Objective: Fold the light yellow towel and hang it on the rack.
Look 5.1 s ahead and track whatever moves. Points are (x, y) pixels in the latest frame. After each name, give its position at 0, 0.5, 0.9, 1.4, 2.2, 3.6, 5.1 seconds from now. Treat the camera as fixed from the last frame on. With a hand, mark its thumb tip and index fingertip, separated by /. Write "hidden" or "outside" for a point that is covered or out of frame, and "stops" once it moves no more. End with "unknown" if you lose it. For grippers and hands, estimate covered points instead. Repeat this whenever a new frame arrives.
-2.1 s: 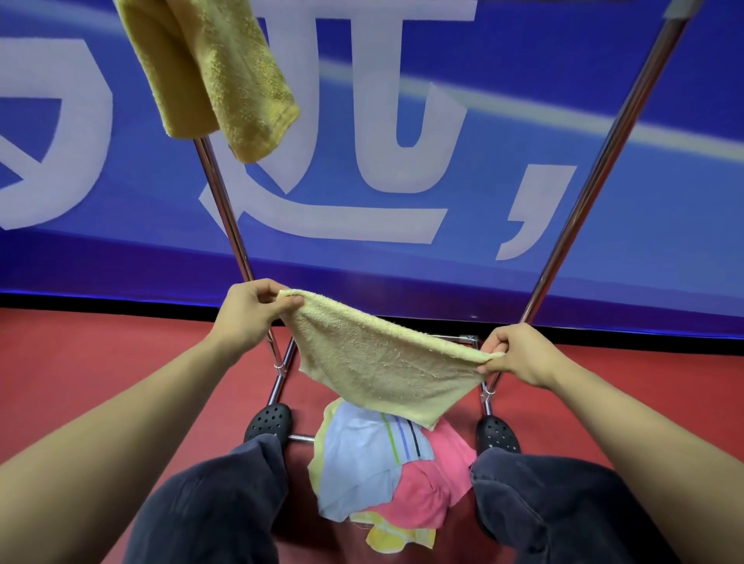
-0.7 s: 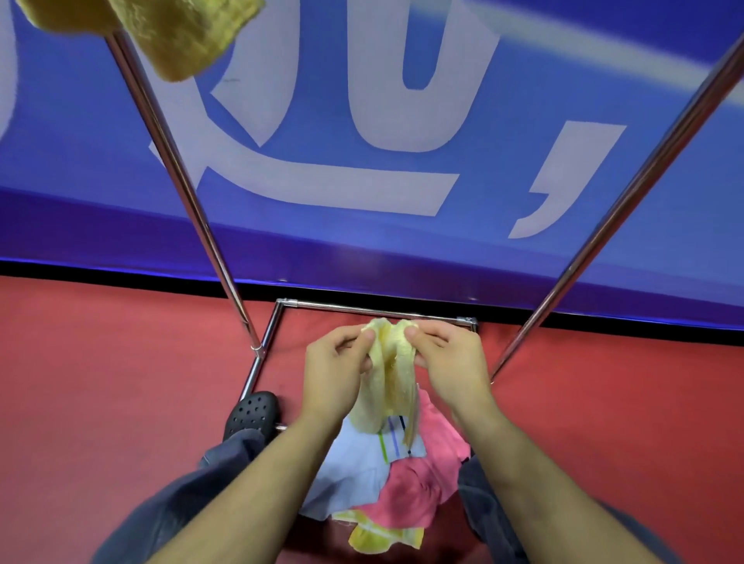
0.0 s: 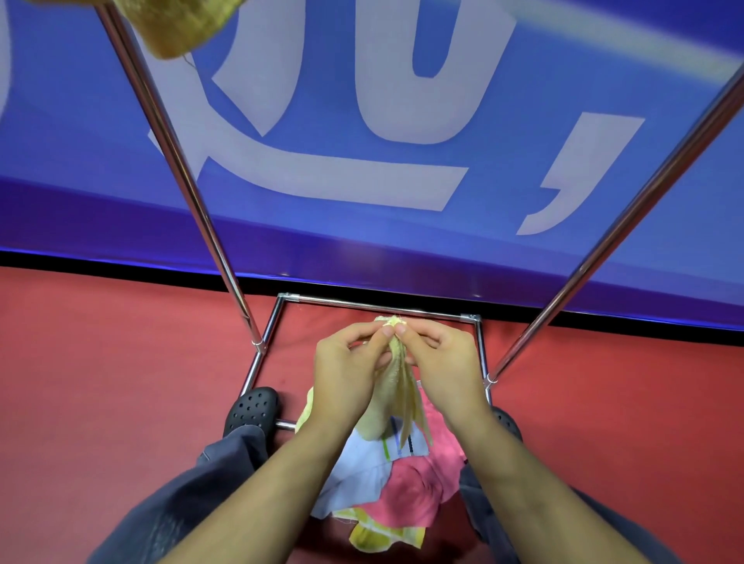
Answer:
light yellow towel: (395, 390) (396, 379) (413, 362) (409, 364) (409, 348) (431, 374) (382, 394)
left hand: (389, 330)/(391, 325) (372, 336)/(394, 321) (386, 357)/(378, 319) (398, 378)/(391, 363) (367, 331)/(360, 334) (395, 385)/(416, 343) (371, 355)/(381, 324)
right hand: (400, 327)/(390, 322) (418, 316)/(410, 314) (434, 312)/(424, 313) (442, 315)/(431, 317) (474, 304)/(463, 308) (461, 315)/(454, 318) (380, 374)/(384, 347)

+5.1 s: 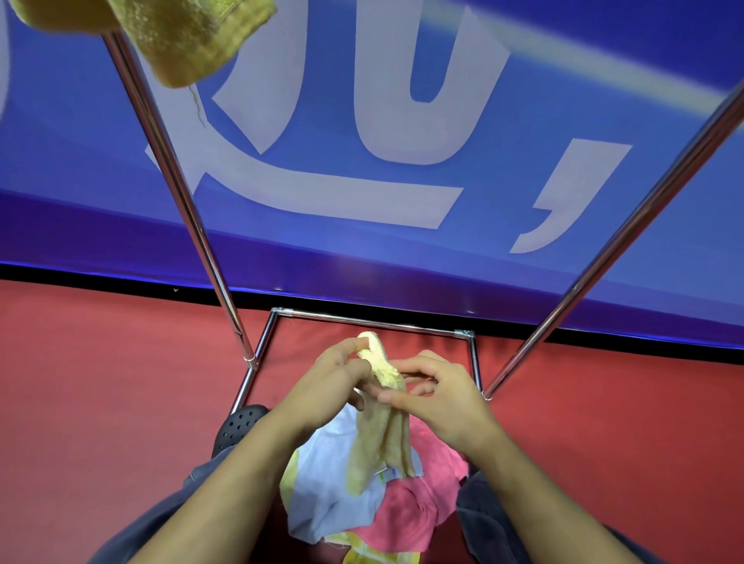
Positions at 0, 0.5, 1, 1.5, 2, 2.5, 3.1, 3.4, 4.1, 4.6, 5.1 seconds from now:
light yellow towel: (379, 416) (388, 402) (387, 393) (395, 398) (387, 386) (398, 404) (382, 339) (379, 334) (359, 381) (390, 430) (407, 404)
left hand: (368, 376)/(378, 344) (379, 360)/(364, 354) (396, 358)/(387, 316) (407, 355)/(408, 346) (408, 356)/(411, 344) (415, 352)/(417, 345) (393, 261)/(382, 260) (383, 248)/(377, 241) (327, 279)/(328, 273) (358, 343)/(346, 332) (384, 317)/(424, 344)
right hand: (378, 396)/(381, 367) (405, 362)/(403, 355) (418, 348)/(415, 338) (415, 342)/(411, 331) (407, 374)/(416, 309) (387, 378)/(387, 357) (356, 421)/(362, 405) (354, 429)/(360, 404) (362, 414)/(361, 359) (387, 385)/(372, 341) (427, 349)/(414, 302)

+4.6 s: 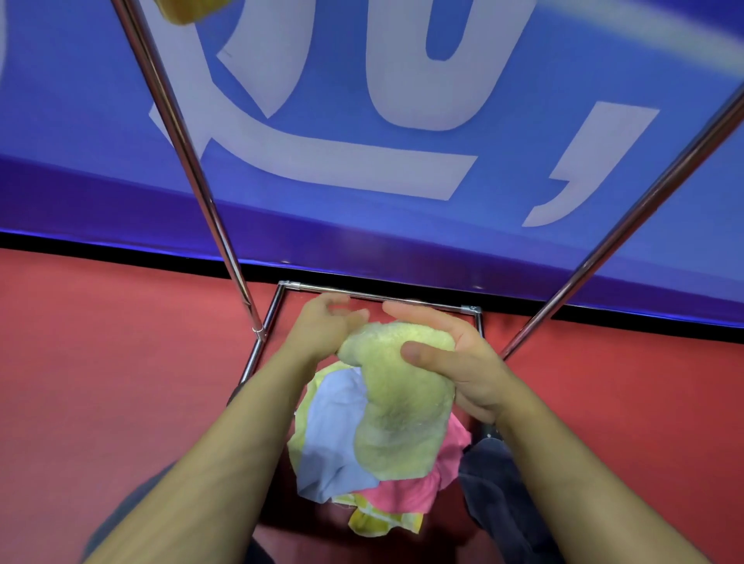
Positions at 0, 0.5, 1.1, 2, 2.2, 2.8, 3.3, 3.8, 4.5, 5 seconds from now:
light yellow towel: (401, 393) (418, 369) (418, 372) (436, 380) (433, 380) (405, 324) (405, 332) (403, 76) hidden hidden
left hand: (368, 312)/(356, 302) (397, 282)/(436, 312) (432, 344)/(430, 330) (435, 413)/(440, 380) (432, 407)/(438, 375) (411, 372)/(420, 310) (395, 303)/(408, 292) (323, 35)/(365, 112) unknown
right hand: (399, 349)/(384, 307) (440, 314)/(427, 269) (430, 310)/(423, 273) (442, 303)/(444, 303) (447, 302)/(449, 294) (411, 313)/(400, 322) (421, 304)/(407, 316) (476, 60)/(437, 64) unknown

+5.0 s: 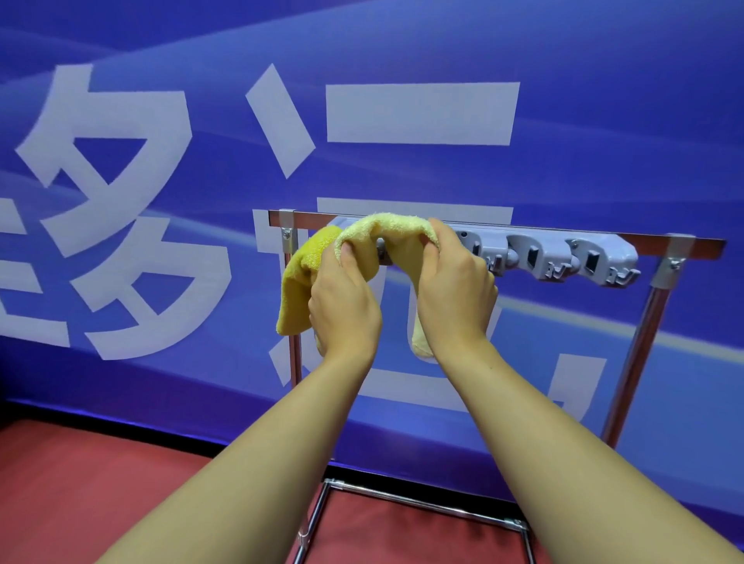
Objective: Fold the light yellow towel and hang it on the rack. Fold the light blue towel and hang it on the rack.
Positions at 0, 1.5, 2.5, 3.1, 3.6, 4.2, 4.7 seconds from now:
light yellow towel: (395, 244) hidden hidden (395, 379) stops
light blue striped towel: outside outside outside outside (458, 530) (463, 530) (455, 527)
left hand: (338, 245)/(353, 252) outside outside (445, 495)/(453, 504) unknown
right hand: (439, 244)/(433, 219) outside outside (469, 549)/(501, 500) (442, 507)/(427, 484) (480, 495)/(474, 460) (533, 517)/(514, 501)

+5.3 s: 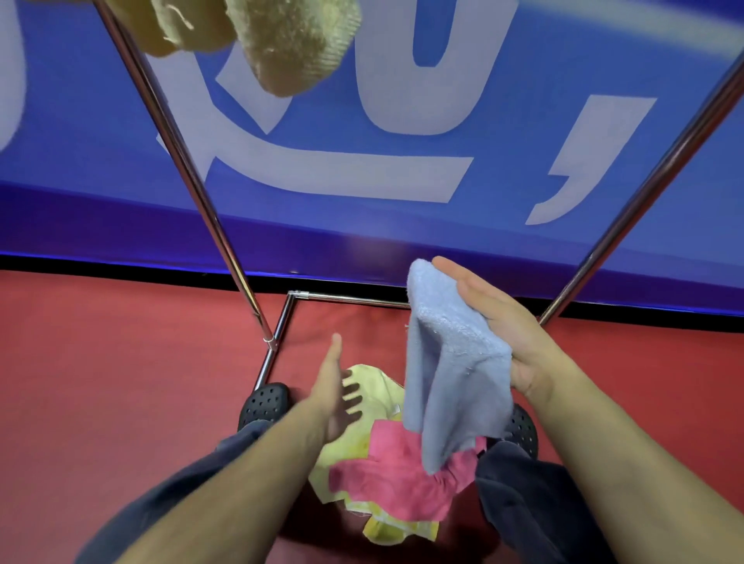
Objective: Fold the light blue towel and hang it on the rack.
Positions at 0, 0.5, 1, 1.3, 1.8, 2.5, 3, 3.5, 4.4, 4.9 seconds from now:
light blue striped towel: (453, 361) (437, 350) (454, 337) (449, 344) (431, 340) (384, 349) (410, 344) (395, 344) (414, 341) (410, 338)
left hand: (341, 330)/(363, 372) (353, 326)/(374, 337) (362, 347)/(374, 361) (380, 349)/(396, 356) (317, 302)/(316, 308) (292, 285)/(305, 286) (291, 288)/(304, 286) (292, 284)/(305, 279) (310, 304)/(307, 294) (308, 303)/(305, 306)
right hand: (456, 284)/(435, 264) (457, 292)/(439, 249) (464, 287)/(448, 245) (465, 286)/(451, 243) (520, 289)/(509, 261) (506, 309)/(496, 300) (495, 313)/(497, 308) (494, 337)/(492, 341) (506, 329)/(508, 327) (512, 323)/(519, 325)

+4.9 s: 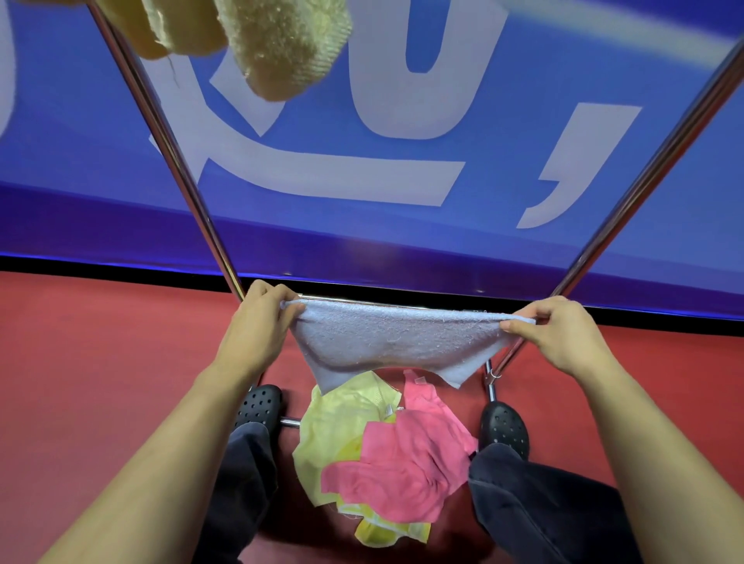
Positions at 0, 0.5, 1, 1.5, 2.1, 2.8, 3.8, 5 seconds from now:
light blue striped towel: (401, 340) (402, 324) (396, 330) (387, 361) (379, 350) (387, 349) (406, 330) (404, 313)
left hand: (301, 305)/(298, 308) (283, 278)/(284, 287) (278, 282)/(283, 286) (347, 299)/(346, 306) (379, 300)/(378, 308) (380, 318)/(396, 295) (385, 323)/(376, 301) (365, 298)/(356, 295)
right hand: (502, 325)/(509, 327) (528, 289)/(520, 294) (515, 288)/(511, 288) (433, 297)/(432, 299) (389, 296)/(384, 299) (388, 296)/(390, 289) (437, 264)/(430, 267) (471, 263)/(465, 262)

